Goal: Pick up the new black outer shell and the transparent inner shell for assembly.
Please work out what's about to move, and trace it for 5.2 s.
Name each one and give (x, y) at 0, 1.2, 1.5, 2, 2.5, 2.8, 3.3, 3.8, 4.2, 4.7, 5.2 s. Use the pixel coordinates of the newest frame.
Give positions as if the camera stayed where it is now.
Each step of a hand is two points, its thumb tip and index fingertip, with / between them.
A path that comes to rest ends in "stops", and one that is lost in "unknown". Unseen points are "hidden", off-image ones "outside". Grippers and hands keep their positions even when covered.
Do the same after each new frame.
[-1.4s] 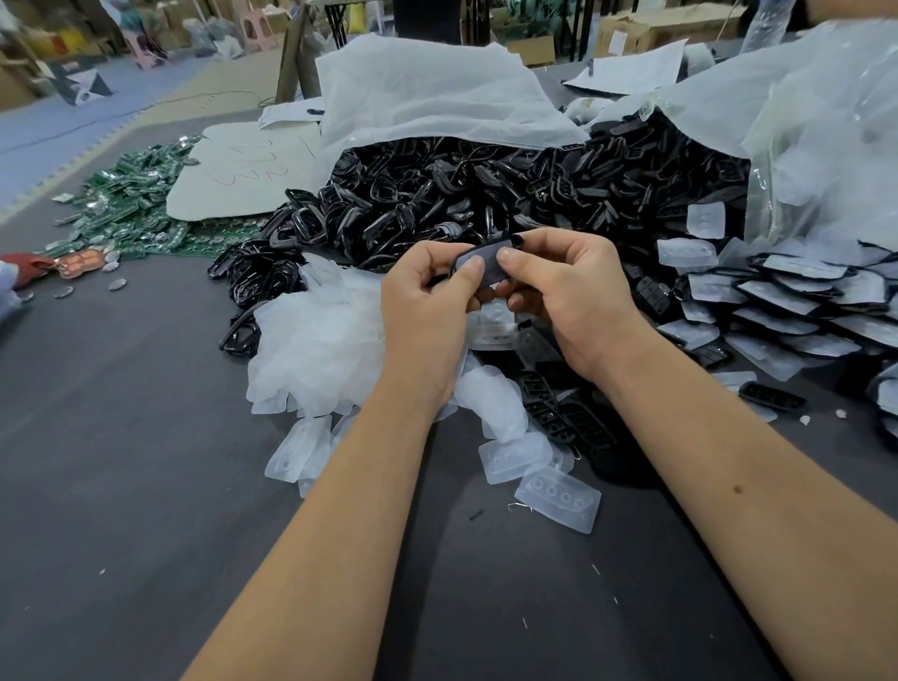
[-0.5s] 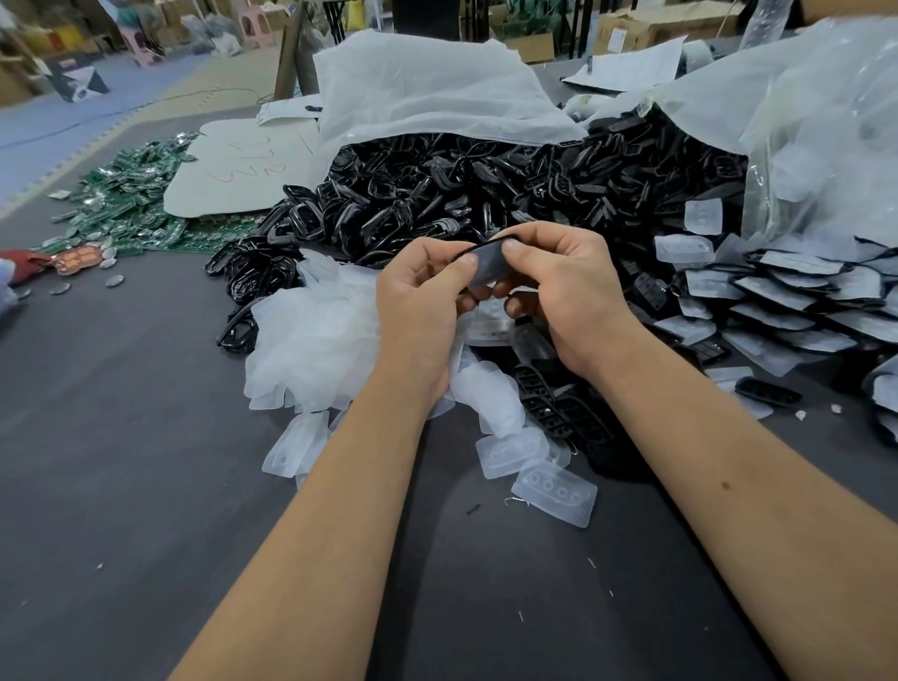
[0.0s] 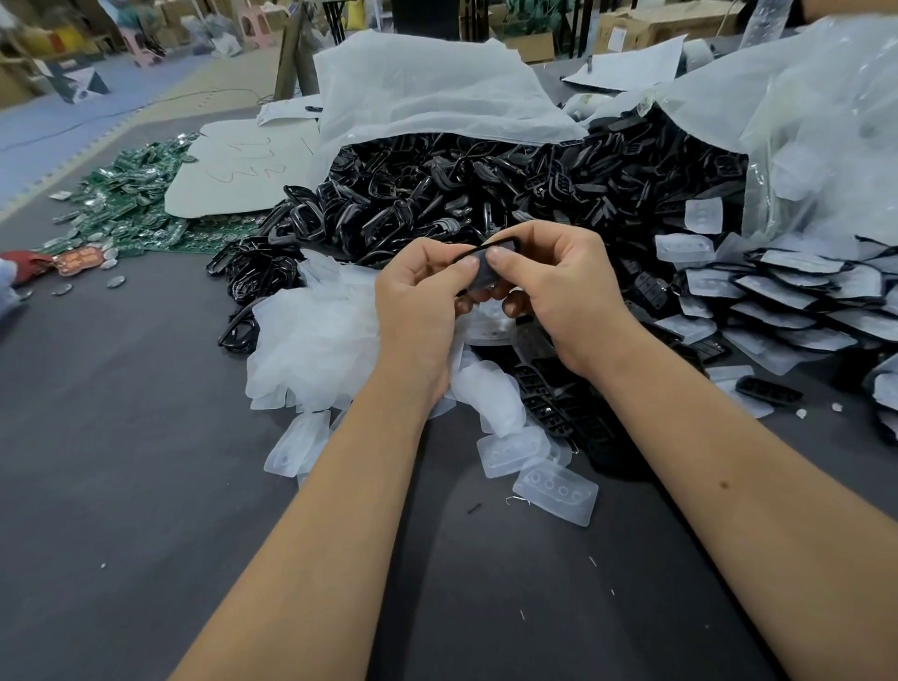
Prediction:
black key fob shell with translucent insert: (485, 265) (488, 261) (486, 260) (481, 260) (481, 262) (481, 265) (476, 265) (477, 265) (481, 268) (468, 261) (479, 262)
left hand: (470, 270)/(471, 267) (469, 252)/(480, 255) (484, 267)/(493, 255) (467, 262)/(481, 264) (470, 262)/(481, 267) (479, 262)/(485, 270) (471, 257)/(480, 269) (475, 257)/(487, 265) (476, 259)/(494, 264) (463, 263)/(482, 264) (466, 263)/(492, 249)
right hand: (494, 260)/(487, 260) (509, 251)/(501, 245) (510, 247)/(505, 249) (514, 249)/(497, 246) (506, 250)/(501, 249) (508, 247)/(504, 251) (498, 245)/(498, 251) (493, 252)/(496, 252) (496, 255)/(512, 259) (508, 276)/(486, 249) (512, 246)/(498, 250)

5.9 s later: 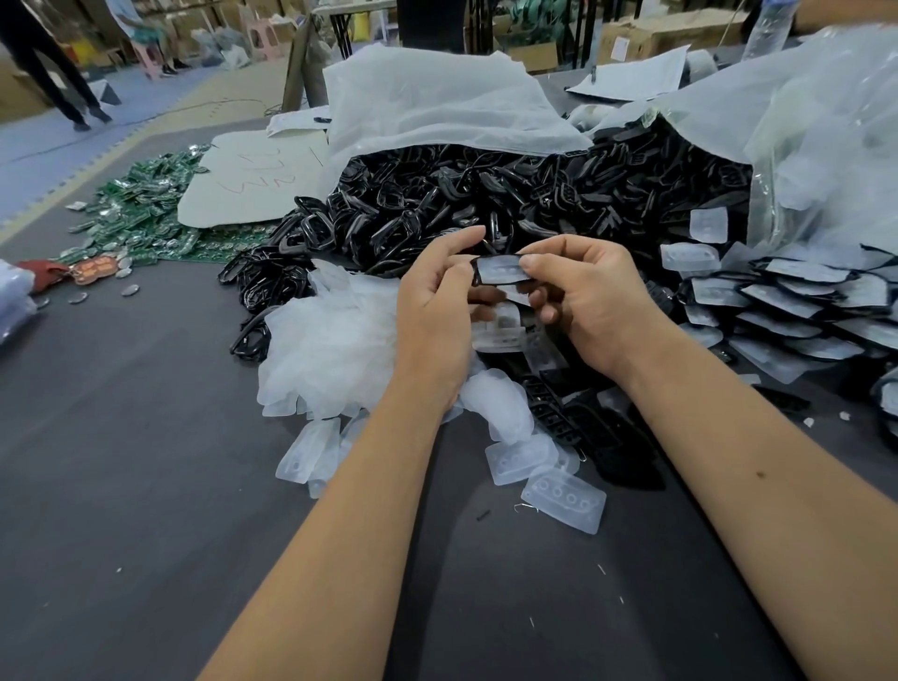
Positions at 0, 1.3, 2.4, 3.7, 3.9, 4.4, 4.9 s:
black key fob shell with translucent insert: (501, 270) (490, 280) (483, 264) (482, 278) stops
left hand: (464, 272)/(486, 239) (461, 284)/(474, 272) (461, 257)/(481, 257) (480, 277)/(492, 260) (481, 280)/(498, 258) (487, 275)/(500, 257) (494, 271)/(498, 259)
right hand: (517, 265)/(521, 264) (509, 267)/(511, 258) (507, 276)/(495, 261) (512, 264)/(508, 263) (515, 263)/(510, 262) stops

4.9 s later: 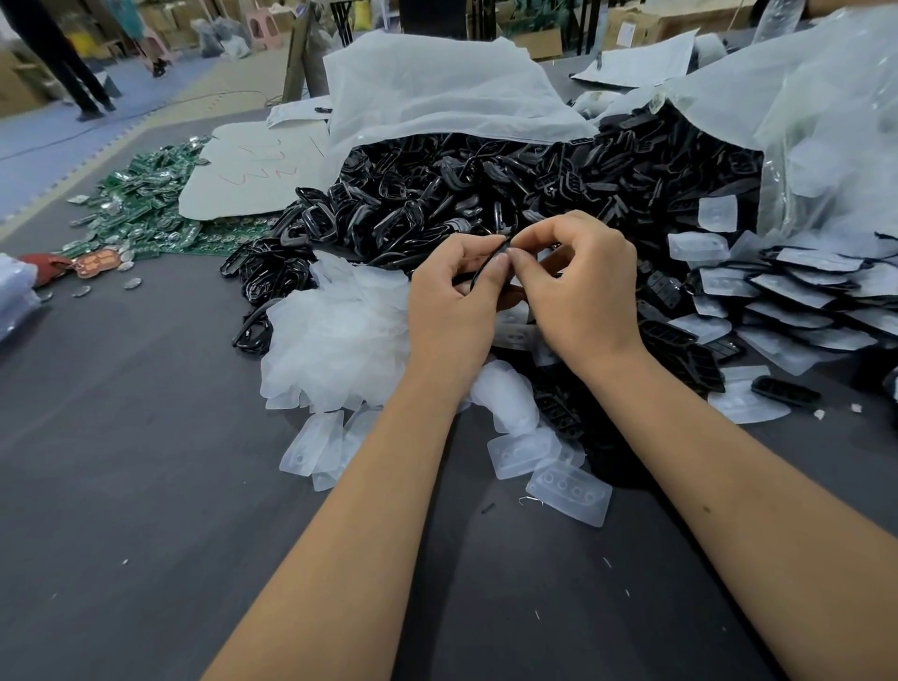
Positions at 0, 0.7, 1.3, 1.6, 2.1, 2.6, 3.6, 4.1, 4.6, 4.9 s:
left hand: (498, 262)/(503, 250) (493, 272)/(501, 251) (482, 267)/(492, 255) (486, 267)/(496, 257) (480, 274)/(497, 260) (489, 269)/(499, 257) (487, 268)/(488, 255) (488, 272)/(493, 263) (469, 270)/(482, 281) (472, 263)/(486, 274)
right hand: (515, 250)/(514, 247) (516, 250)/(517, 255) (517, 253)/(524, 251) (513, 257)/(510, 256) (514, 258)/(511, 261) (508, 256)/(508, 259) (512, 258)/(503, 265) (517, 256)/(508, 258) stops

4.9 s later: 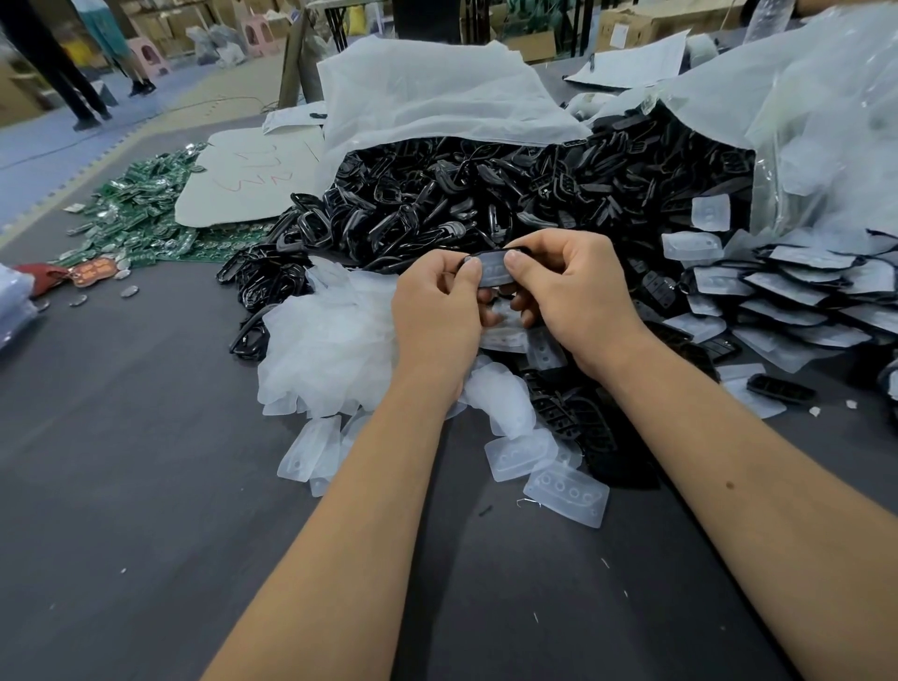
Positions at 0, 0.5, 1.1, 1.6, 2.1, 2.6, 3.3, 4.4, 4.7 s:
black key fob shell with translucent insert: (492, 268) (483, 265) (485, 254) (479, 247) (488, 261) (500, 269) stops
left hand: (467, 266)/(481, 276) (455, 251)/(473, 278) (472, 253)/(489, 253) (464, 250)/(479, 251) (480, 274)/(485, 261) (490, 280)/(493, 261) (483, 282)/(493, 264) stops
right hand: (512, 257)/(502, 260) (500, 266)/(495, 254) (506, 261)/(494, 257) (498, 263)/(492, 251) (541, 251)/(517, 220) (510, 256)/(510, 264) (520, 263)/(501, 269) (512, 265)/(499, 262) (514, 264)/(498, 262)

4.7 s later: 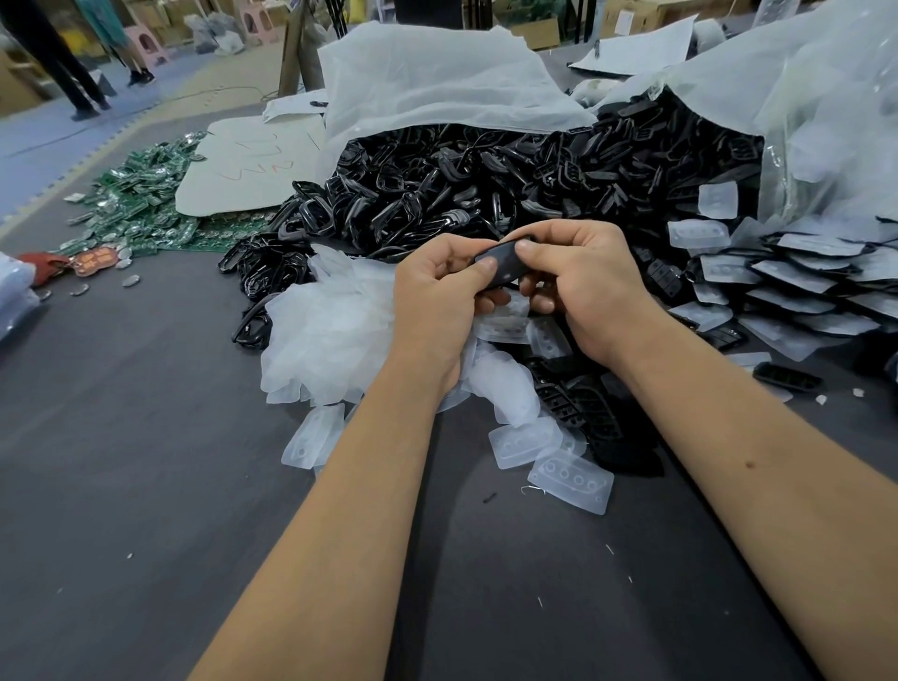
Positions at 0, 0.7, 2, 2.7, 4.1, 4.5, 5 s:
black key fob shell with translucent insert: (502, 261) (502, 260) (498, 263) (493, 266) (492, 246) (496, 247) (644, 237)
left hand: (488, 271)/(495, 258) (486, 265)/(491, 261) (478, 263)/(491, 255) (478, 268)/(492, 260) (478, 258)/(483, 238) (486, 265)/(486, 250) (621, 258)/(640, 244)
right hand: (518, 252)/(503, 250) (535, 249)/(497, 251) (515, 244)/(507, 253) (500, 255)/(508, 240) (517, 259)/(500, 254) (518, 250)/(511, 251) (691, 243)/(661, 228)

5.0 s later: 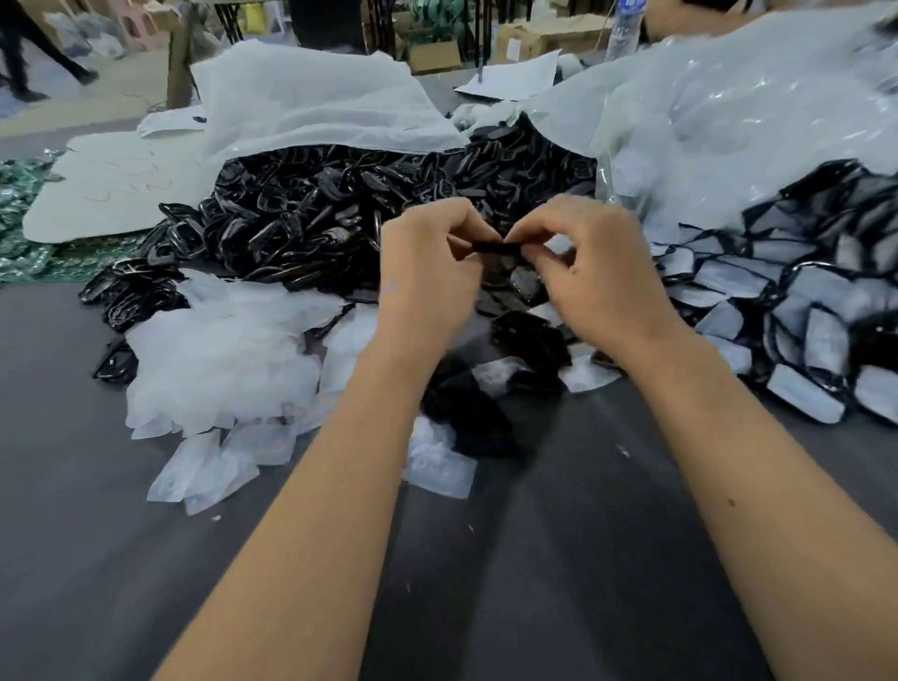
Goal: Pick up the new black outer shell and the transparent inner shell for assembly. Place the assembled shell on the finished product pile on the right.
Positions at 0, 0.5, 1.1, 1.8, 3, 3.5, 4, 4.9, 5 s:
black key fob shell with translucent insert: (497, 248) (646, 247) hidden hidden hidden hidden hidden hidden hidden
glossy black outer shell frame: hidden hidden hidden hidden hidden (367, 264) (382, 272) (346, 264) (347, 262)
black plastic button panel: hidden hidden hidden hidden (398, 260) (393, 242) (412, 250) (402, 248) (397, 245)
left hand: (482, 267)/(493, 254) (609, 260)/(636, 251) (383, 281)/(406, 263) (375, 271)/(369, 254) (386, 285)/(395, 277) (381, 260)/(369, 227) (395, 286)/(399, 245) (325, 269)/(334, 242) (327, 270)/(333, 249)
right hand: (534, 252)/(509, 240) (680, 244)/(647, 231) (481, 274)/(461, 253) (422, 258)/(414, 252) (424, 278)/(392, 246) (414, 252)/(405, 241) (417, 236)/(411, 243) (414, 233)/(376, 236) (406, 247)/(376, 238)

